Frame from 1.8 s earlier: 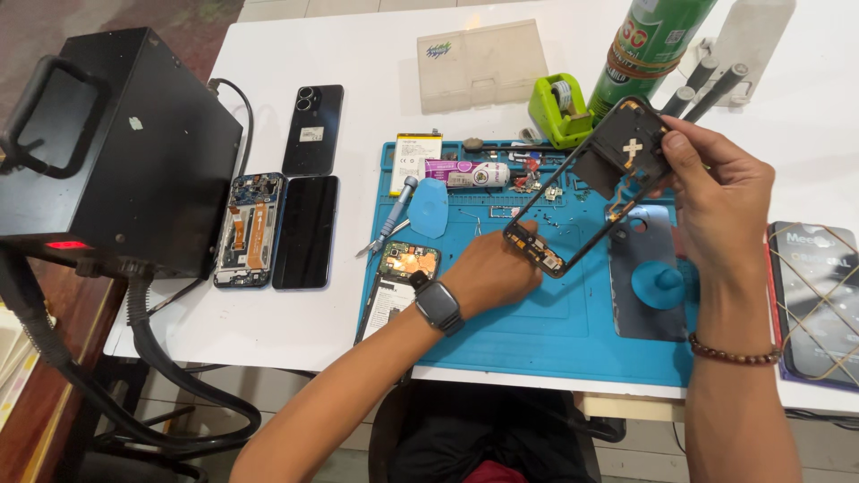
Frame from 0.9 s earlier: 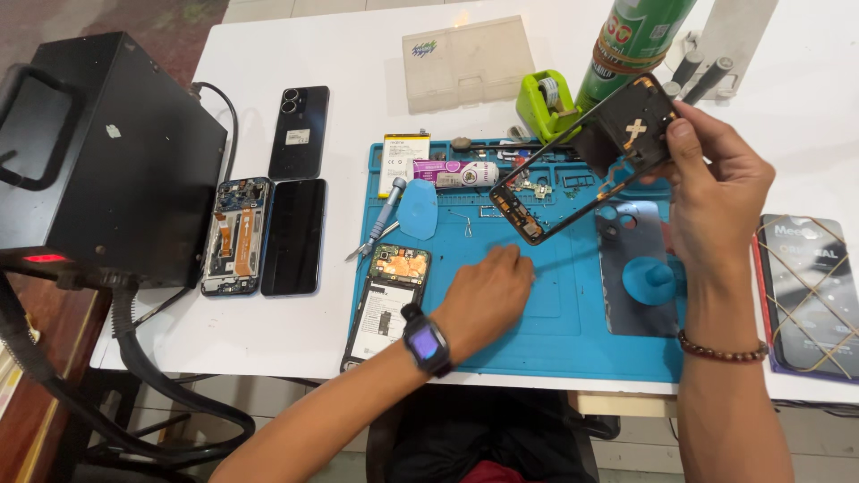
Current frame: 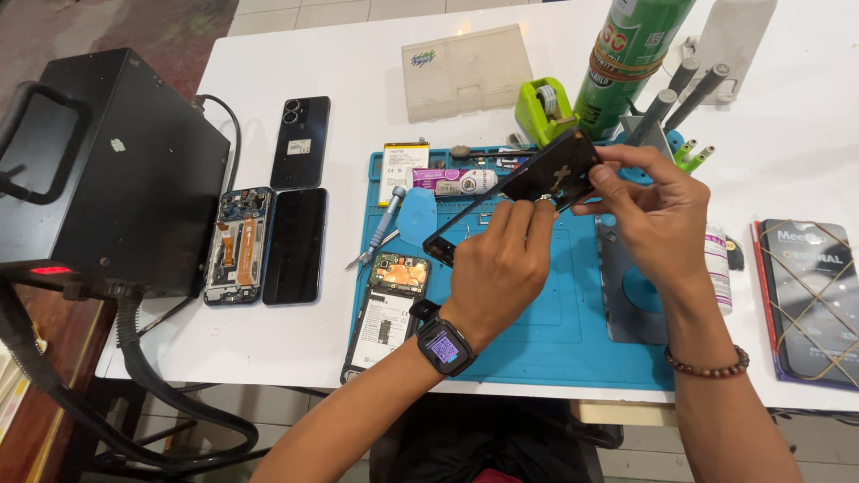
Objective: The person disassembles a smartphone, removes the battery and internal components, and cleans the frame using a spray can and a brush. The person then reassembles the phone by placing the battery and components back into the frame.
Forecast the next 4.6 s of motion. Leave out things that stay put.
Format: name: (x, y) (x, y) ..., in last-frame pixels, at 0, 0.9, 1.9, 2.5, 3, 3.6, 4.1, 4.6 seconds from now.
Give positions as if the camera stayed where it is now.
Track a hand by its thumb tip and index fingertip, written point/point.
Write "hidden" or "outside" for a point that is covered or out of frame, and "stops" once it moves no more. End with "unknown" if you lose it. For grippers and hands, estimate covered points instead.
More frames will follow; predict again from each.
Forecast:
black phone frame: (517, 196) (509, 193) (488, 186) (440, 166) (441, 173) stops
green tape dispenser: (546, 110) (546, 110) (546, 110) (515, 109) (497, 113) (481, 113) (472, 111) (472, 111)
left hand: (548, 219)/(540, 206) (533, 234)/(551, 204) (491, 198)/(492, 178) (430, 169)/(436, 154) (430, 169)/(437, 156) (427, 171)/(434, 156) (426, 172)/(433, 156) (436, 179)/(443, 164)
right hand: (597, 171)/(594, 153) (586, 175)/(585, 156) (601, 148)/(595, 133) (540, 117)/(552, 127) (545, 106)/(546, 116) (555, 123)/(561, 131) (557, 127)/(568, 133) (469, 168)/(462, 150)

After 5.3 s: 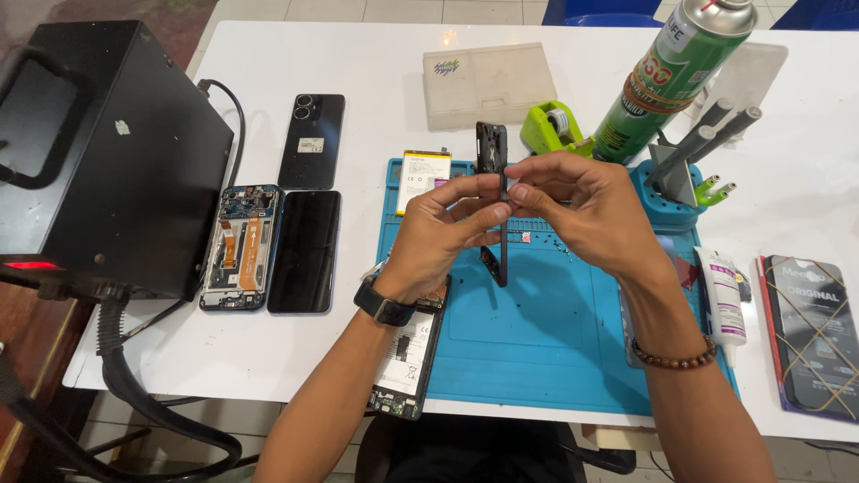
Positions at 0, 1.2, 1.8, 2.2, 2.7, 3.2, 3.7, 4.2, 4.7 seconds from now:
black phone frame: (495, 201) (496, 192) (508, 148) (515, 208) (497, 224) (467, 207) (457, 175) (505, 158) (526, 168)
green spray can: (667, 83) (667, 83) (667, 83) (667, 83) (667, 83) (700, 52) (668, 358) (663, 411) (706, 415)
left hand: (497, 210)/(502, 183) (500, 212)/(500, 183) (499, 202)/(479, 158) (453, 172)/(516, 168) (440, 166)/(532, 185) (403, 163)/(503, 173) (390, 149)/(490, 139) (440, 140)/(547, 124) (464, 144)/(567, 131)
right hand: (518, 192)/(509, 173) (501, 162)/(499, 113) (582, 156)/(584, 128) (577, 152)/(569, 131) (693, 68)/outside (627, 91)/outside (611, 352)/(688, 244) (592, 367)/(622, 285) (635, 373)/(699, 281)

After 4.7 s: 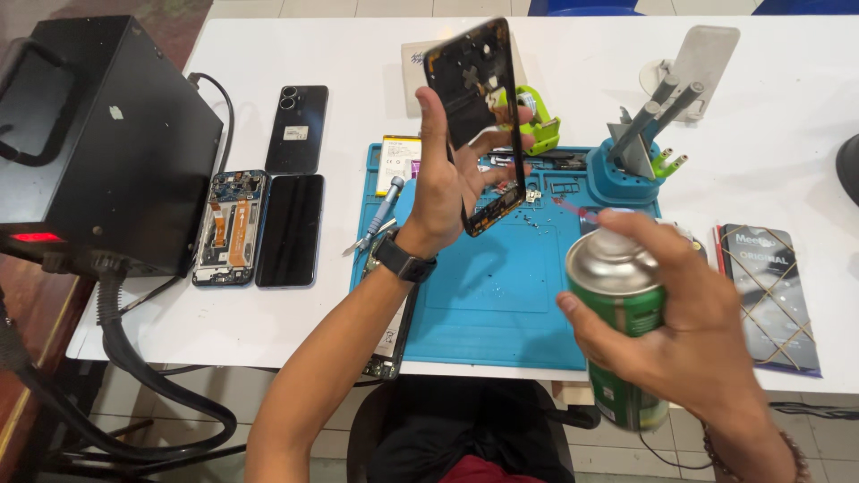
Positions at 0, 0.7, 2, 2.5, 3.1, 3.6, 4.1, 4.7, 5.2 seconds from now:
black phone frame: (476, 126) (487, 156) (457, 160) (447, 156) (438, 156) (438, 157) (451, 176) stops
green spray can: (620, 325) (618, 313) (591, 33) (586, 55) (600, 53) stops
black cleaning brush: hidden hidden (545, 141) (545, 141) (503, 142) (491, 143) (484, 80) (489, 164) (518, 181)
left hand: (415, 101)/(516, 93) (429, 123)/(523, 124) (404, 118)/(492, 132) (391, 110)/(482, 125) (380, 113)/(475, 129) (378, 116)/(474, 127) (395, 127)/(483, 141) (408, 129)/(486, 133) (410, 127)/(466, 106)
right hand: (570, 301)/(614, 210) (560, 293)/(619, 184) outside (593, 3)/outside (504, 152)/(504, 148) (508, 150)/(506, 147) (500, 106)/(501, 95) (519, 182)/(504, 158) (540, 211)/(519, 178)

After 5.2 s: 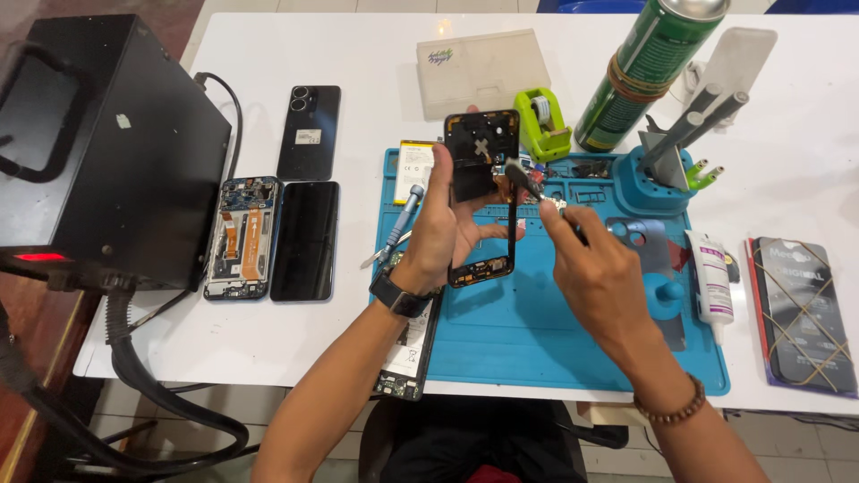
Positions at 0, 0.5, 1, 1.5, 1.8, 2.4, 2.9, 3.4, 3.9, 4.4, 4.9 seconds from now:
black phone frame: (482, 196) (468, 184) (444, 174) (445, 176) (460, 184) (502, 212) (507, 215) (487, 210) (478, 209) (487, 209) (485, 208)
black cleaning brush: (550, 208) (537, 236) (521, 268) (520, 275) (491, 308) (524, 207) (538, 206) (487, 241) (482, 279) (544, 236) (540, 275)
left hand: (435, 148)/(490, 123) (413, 145)/(491, 143) (368, 157)/(411, 106) (373, 163)/(405, 108) (394, 160)/(437, 108) (452, 169)/(508, 135) (453, 169)/(509, 135) (431, 167)/(483, 126) (420, 170)/(465, 122) (437, 171)/(465, 121) (434, 169)/(463, 123)
right hand: (566, 232)/(546, 199) (564, 270)/(542, 238) (532, 317)/(517, 282) (531, 326)/(517, 293) (523, 339)/(509, 303) (535, 253)/(519, 215) (549, 254)/(536, 217) (508, 286)/(491, 246) (500, 314)/(489, 281) (564, 277)/(547, 240) (557, 326)/(542, 279)

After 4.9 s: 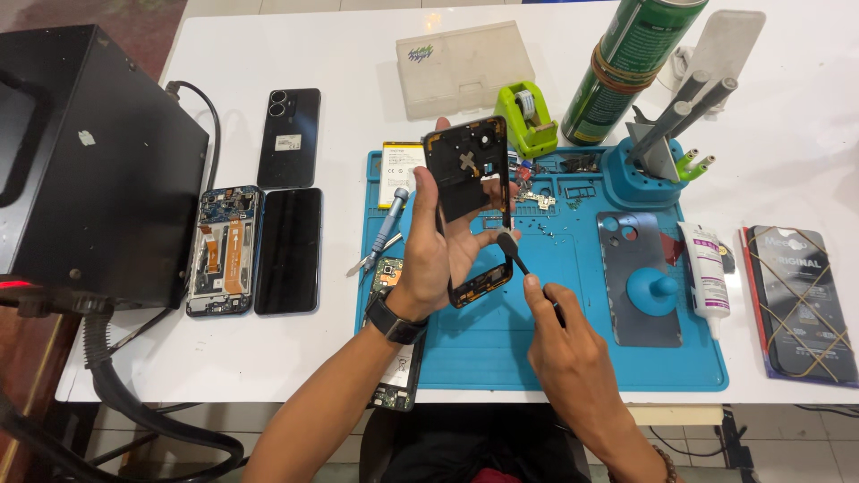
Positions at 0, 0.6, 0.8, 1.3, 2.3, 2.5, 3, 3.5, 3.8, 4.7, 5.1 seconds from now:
black phone frame: (470, 209) (466, 207) (464, 208) (457, 204) (534, 187) (584, 194) (626, 247) (679, 280) (685, 283) (748, 313) (748, 313)
black cleaning brush: (529, 275) (525, 284) (524, 289) (481, 314) (554, 296) (609, 282) (691, 271) (758, 257) (771, 255) (725, 264) (744, 206)
blue suction cup: (652, 290) (652, 290) (652, 290) (652, 290) (652, 290) (652, 290) (656, 288) (701, 279) (711, 275) (651, 270) (706, 247)
white and purple glue tube: (706, 270) (706, 270) (706, 270) (706, 270) (706, 270) (706, 270) (706, 270) (706, 270) (706, 270) (706, 270) (727, 202)
left hand: (414, 173)/(443, 123) (408, 173)/(477, 148) (409, 174)/(447, 127) (392, 174)/(425, 122) (476, 187)/(504, 154) (527, 232)/(518, 165) (562, 273)/(567, 232) (635, 294)/(618, 258) (635, 298)/(612, 264) (674, 276)/(671, 247) (716, 254)/(713, 232)
right hand: (550, 324)/(532, 278) (542, 332)/(530, 287) (544, 331)/(531, 292) (510, 349)/(498, 309) (545, 293)/(555, 286) (594, 298)/(597, 290) (667, 288)/(689, 275) (734, 264)/(741, 266) (740, 266)/(753, 267) (711, 283)/(742, 273) (721, 219)/(741, 222)

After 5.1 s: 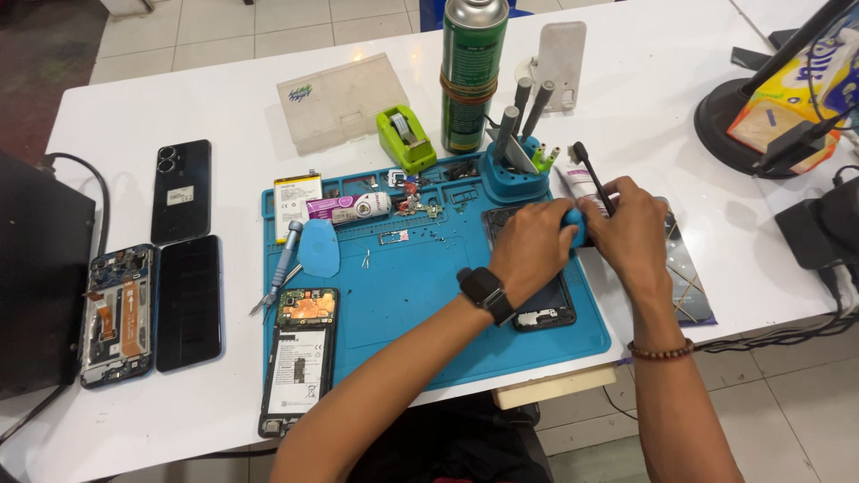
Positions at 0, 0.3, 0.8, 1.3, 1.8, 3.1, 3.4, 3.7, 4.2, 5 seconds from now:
black phone frame: (537, 288) (537, 288) (537, 288) (527, 260) (513, 267) (515, 270) (504, 271) (496, 267) (502, 273) (511, 269)
black cleaning brush: (597, 184) (616, 188) (691, 219) (566, 286) (543, 330) (585, 335) (527, 245) (506, 246) (520, 238) (542, 233)
rubber-banded screen protector packs: (685, 268) (667, 280) (658, 245) (679, 253) stops
left hand: (574, 230)/(570, 211) (572, 230)/(564, 217) (572, 228)/(566, 195) (479, 274)/(500, 241) (498, 276)/(521, 240) (506, 277)/(502, 192) (494, 273)/(474, 216) (504, 283)/(470, 210) (508, 286)/(470, 203) (508, 281)/(481, 210)
right hand: (581, 198)/(600, 198) (601, 205)/(615, 205) (626, 263)/(699, 252) (581, 306)/(578, 284) (573, 364)/(544, 321) (597, 376)/(589, 339) (544, 280)/(534, 250) (534, 279)/(512, 246) (547, 272)/(525, 238) (566, 265)/(545, 234)

